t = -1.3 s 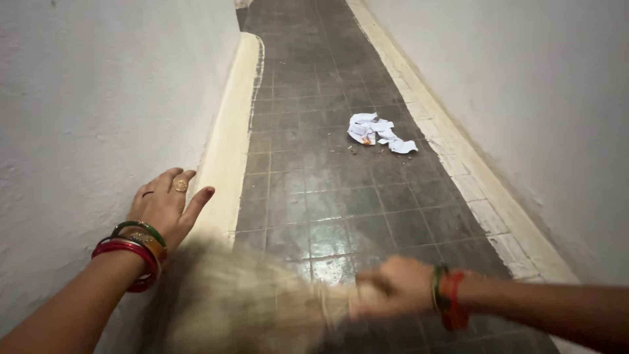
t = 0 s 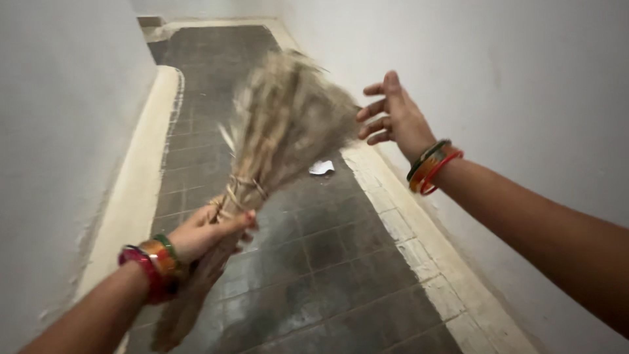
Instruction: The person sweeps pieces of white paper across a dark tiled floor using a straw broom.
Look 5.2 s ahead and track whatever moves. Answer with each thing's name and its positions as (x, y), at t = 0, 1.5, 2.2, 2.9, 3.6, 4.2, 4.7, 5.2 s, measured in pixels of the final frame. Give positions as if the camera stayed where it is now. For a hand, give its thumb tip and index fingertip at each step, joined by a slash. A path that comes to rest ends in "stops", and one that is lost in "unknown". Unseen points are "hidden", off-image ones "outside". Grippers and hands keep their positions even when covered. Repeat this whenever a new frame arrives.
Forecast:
straw hand broom: (254, 172) (332, 238) (350, 266) (348, 283) (347, 276) (276, 281) (270, 290) (217, 171)
left hand: (248, 218)/(249, 214) (318, 272)/(302, 257) (320, 295)/(310, 274) (312, 308)/(302, 288) (321, 308)/(308, 277) (241, 305)/(233, 280) (233, 321)/(234, 301) (210, 204)/(216, 220)
right hand: (394, 72)/(364, 95) (381, 98)/(375, 94) (360, 132)/(355, 120) (349, 148)/(341, 132) (340, 155)/(332, 136) (332, 159)/(321, 140) (318, 167)/(305, 148) (314, 178)/(302, 162)

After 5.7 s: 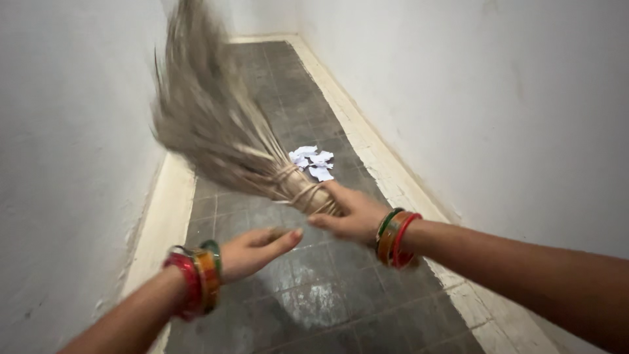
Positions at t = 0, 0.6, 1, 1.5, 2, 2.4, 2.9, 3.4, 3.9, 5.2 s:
straw hand broom: (267, 169) (290, 315) (239, 268) (260, 224) (258, 234) (282, 298) (259, 248) (258, 217) (277, 205) (306, 207)
left hand: (299, 234)/(298, 224) (148, 248)/(144, 250) (129, 216)/(123, 215) (136, 230)/(130, 230) (136, 227)/(128, 221) (146, 233)/(133, 223) (145, 224)/(131, 211) (144, 224)/(128, 210) (154, 233)/(141, 211) (169, 244)/(155, 214)
right hand: (313, 220)/(313, 201) (353, 310)/(353, 289) (294, 282)/(302, 259) (283, 244)/(303, 225) (290, 248)/(307, 235) (339, 286)/(343, 269) (317, 260)/(326, 248) (295, 241)/(315, 229) (301, 219)/(324, 216) (347, 222)/(364, 208)

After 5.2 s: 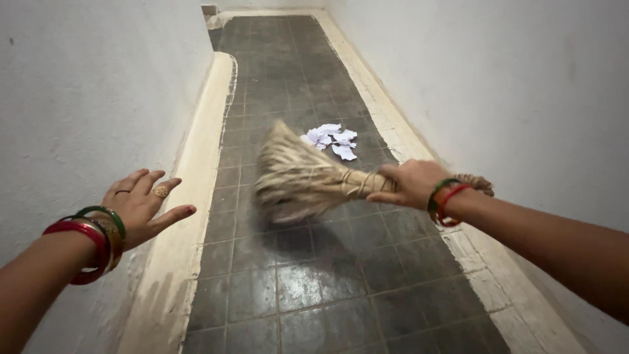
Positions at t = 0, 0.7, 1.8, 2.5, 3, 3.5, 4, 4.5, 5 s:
straw hand broom: (329, 183) (301, 187) (298, 238) (352, 221) (331, 272) (279, 142) (318, 237) (321, 204) (371, 261)
left hand: (191, 212)/(177, 181) (176, 206)/(157, 175) (172, 218)/(156, 185) (187, 215)/(169, 183) (201, 182)/(171, 174) (310, 159)/(314, 175) (300, 270)/(297, 262) (319, 239)/(311, 223) (352, 286)/(340, 263)
right hand: (372, 202)/(390, 188) (342, 205)/(357, 191) (351, 247)/(359, 223) (402, 231)/(410, 214) (383, 273)/(396, 260) (338, 183)/(321, 195) (448, 86)/(427, 98) (420, 124)/(399, 133) (429, 136)/(410, 139)

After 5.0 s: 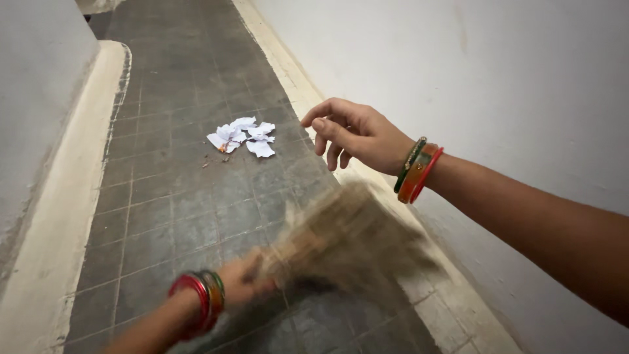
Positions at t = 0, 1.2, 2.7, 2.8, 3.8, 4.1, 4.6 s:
straw hand broom: (295, 253) (229, 287) (196, 298) (188, 306) (225, 208) (281, 263) (325, 251)
left hand: (276, 281)/(265, 260) (191, 316)/(187, 276) (144, 338)/(155, 297) (146, 336)/(160, 299) (217, 247)/(199, 225) (248, 285)/(245, 257) (300, 280)/(295, 251)
right hand: (321, 123)/(308, 127) (307, 159)/(298, 154) (268, 180)/(257, 178) (268, 180)/(258, 178) (291, 146)/(280, 139) (302, 136)/(290, 128) (294, 148)/(285, 141)

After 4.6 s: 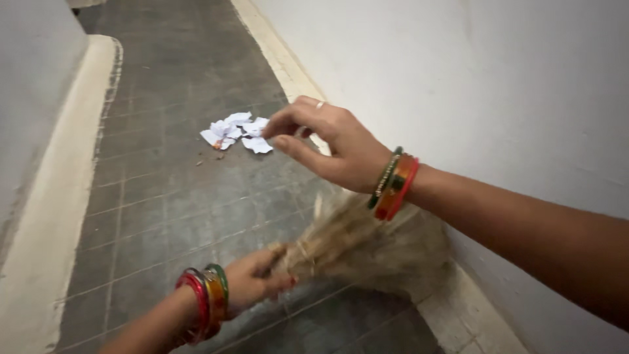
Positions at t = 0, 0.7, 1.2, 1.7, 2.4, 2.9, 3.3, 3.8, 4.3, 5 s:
straw hand broom: (319, 248) (320, 277) (256, 194) (252, 190) (190, 209) (135, 215) (96, 138) (207, 212) (243, 192) (174, 189)
left hand: (294, 280)/(289, 249) (286, 293)/(293, 268) (252, 228)/(246, 214) (253, 221)/(232, 211) (184, 249)/(173, 231) (118, 257)/(91, 238) (141, 170)/(155, 152) (76, 236)/(88, 247) (35, 254)/(26, 239) (3, 227)/outside
right hand: (278, 145)/(269, 137) (256, 160)/(245, 150) (267, 163)/(252, 140) (276, 167)/(263, 140) (279, 173)/(265, 136) (256, 190)/(246, 154) (175, 234)/(183, 195) (250, 233)/(267, 212) (279, 201)/(286, 180) (202, 212)/(226, 197)

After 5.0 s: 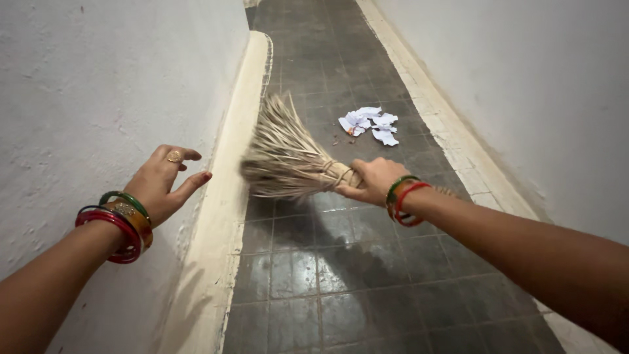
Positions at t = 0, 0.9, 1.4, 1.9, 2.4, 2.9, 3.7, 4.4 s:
straw hand broom: (314, 170) (296, 287) (323, 176) (339, 187) (289, 292) (301, 270) (368, 247) (360, 191)
left hand: (209, 176)/(195, 158) (220, 185)/(203, 152) (222, 183)/(207, 152) (206, 188)/(193, 168) (203, 170)/(182, 156) (203, 174)/(186, 164) (205, 214)/(204, 185) (223, 207)/(212, 169)
right hand: (335, 196)/(354, 186) (345, 305)/(344, 268) (352, 196)/(369, 187) (363, 207)/(381, 193) (328, 309)/(332, 273) (355, 285)/(363, 264) (414, 259)/(416, 235) (395, 210)/(410, 193)

